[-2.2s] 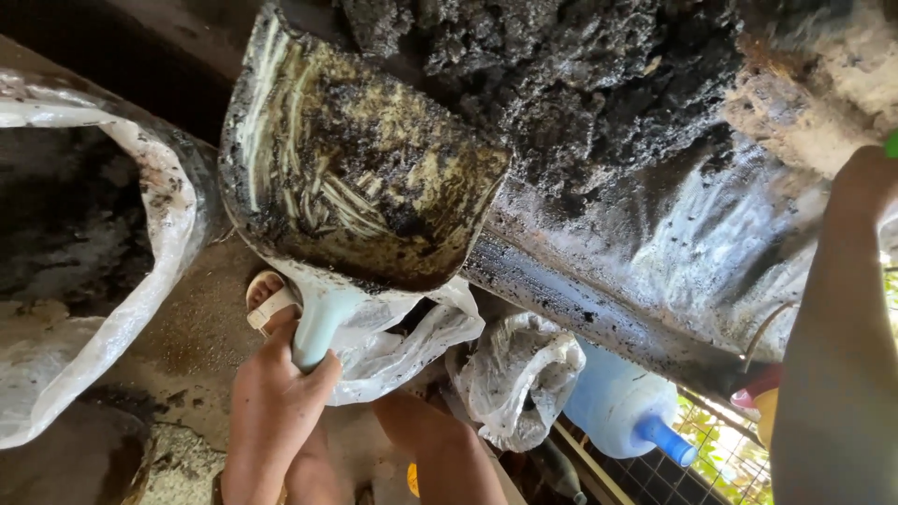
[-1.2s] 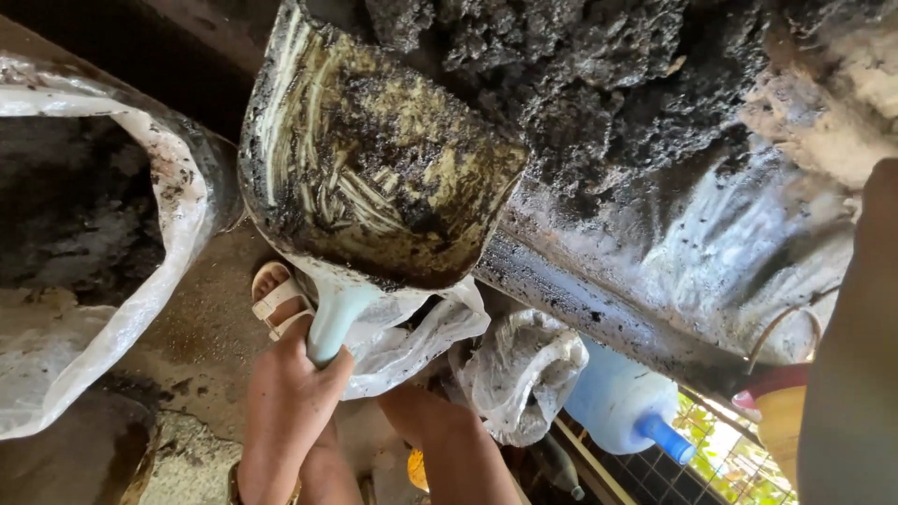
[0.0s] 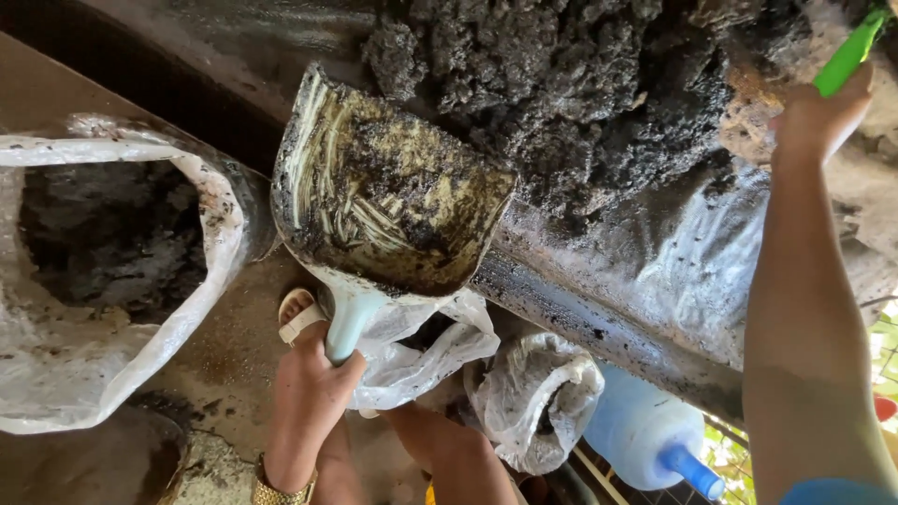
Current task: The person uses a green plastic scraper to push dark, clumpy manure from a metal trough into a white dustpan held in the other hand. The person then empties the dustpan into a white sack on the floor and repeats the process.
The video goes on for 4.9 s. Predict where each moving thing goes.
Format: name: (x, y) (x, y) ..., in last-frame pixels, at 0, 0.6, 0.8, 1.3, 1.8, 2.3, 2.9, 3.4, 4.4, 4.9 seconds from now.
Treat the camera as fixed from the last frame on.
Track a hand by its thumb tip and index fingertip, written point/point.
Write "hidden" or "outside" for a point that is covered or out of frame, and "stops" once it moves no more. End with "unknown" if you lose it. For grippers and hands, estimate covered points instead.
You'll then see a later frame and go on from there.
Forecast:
green plastic scraper: (867, 31) (781, 78) (806, 126) (829, 149) outside outside (754, 73) (785, 50) outside (640, 76)
pile of dark clumpy manure: (561, 91) (561, 91) (561, 91) (561, 91) (561, 91) (561, 91) (561, 91) (561, 91) (549, 44) (580, 13)
left hand: (356, 356)/(353, 354) (357, 356)/(350, 364) (354, 358)/(345, 366) (354, 360)/(354, 361) (358, 353)/(354, 353) (354, 355)/(355, 350) (351, 357)/(345, 337) (352, 349)/(342, 324) (359, 345)/(352, 324) (368, 341)/(360, 322)
right hand: (803, 94)/(879, 54) (740, 159)/(795, 120) (759, 201)/(793, 169) (785, 218)/(825, 188) (793, 62)/(844, 16) (784, 68)/(831, 23) (716, 181)/(771, 127) (750, 123)/(773, 101) (695, 39)/(701, 19) (631, 208)/(664, 135)

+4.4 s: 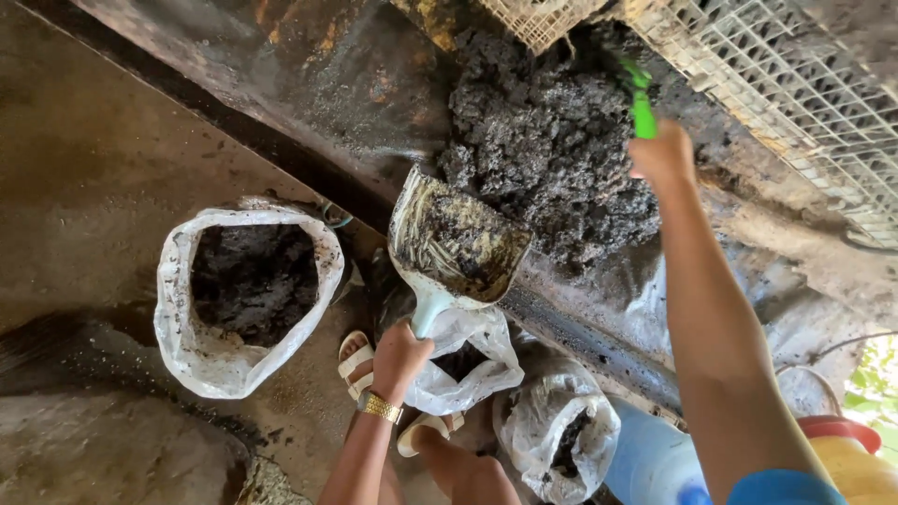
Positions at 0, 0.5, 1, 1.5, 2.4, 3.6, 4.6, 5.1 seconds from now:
dirty white dustpan: (453, 248) (452, 242) (452, 245) (454, 242) (472, 259) (479, 258) stops
green plastic scraper: (640, 95) (593, 170) (640, 95) (557, 130) (713, 176) (702, 212) (666, 193) (698, 152)
pile of dark clumpy manure: (547, 151) (558, 142) (542, 144) (561, 138) (572, 144) stops
left hand: (424, 347)/(416, 336) (431, 341)/(424, 332) (424, 342)/(425, 340) (430, 337)/(425, 329) (441, 354)/(438, 353) (455, 352)/(450, 349) stops
right hand: (636, 147)/(641, 135) (596, 239)/(612, 200) (630, 139)/(638, 131) (560, 190)/(572, 154) (690, 230)/(722, 200) (684, 259)/(694, 245) (662, 246)/(687, 209) (665, 201)/(695, 180)

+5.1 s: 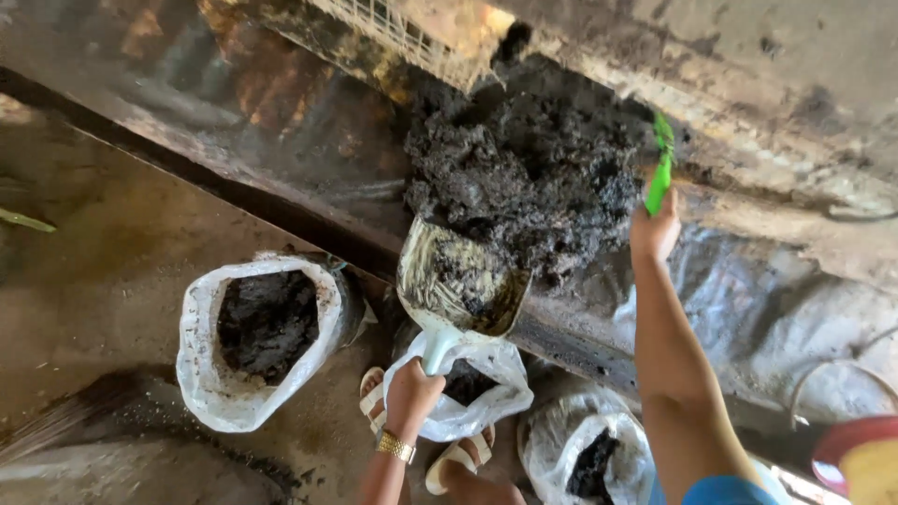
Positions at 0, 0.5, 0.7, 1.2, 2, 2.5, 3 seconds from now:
dirty white dustpan: (459, 285) (457, 288) (456, 289) (474, 295) stops
green plastic scraper: (664, 157) (649, 168) (622, 184) (643, 234) (601, 233) (647, 300) (556, 296)
left hand: (436, 380)/(432, 376) (437, 383)/(434, 379) (439, 383)/(434, 380) (450, 393)/(445, 379) (459, 384)/(453, 378) (460, 378)/(451, 374) (454, 375)/(448, 371)
right hand: (641, 209)/(668, 185) (638, 216)/(664, 190) (619, 235)/(641, 202) (634, 284)/(649, 271) (591, 294)/(610, 263) (637, 348)/(650, 341) (541, 359)/(560, 334)

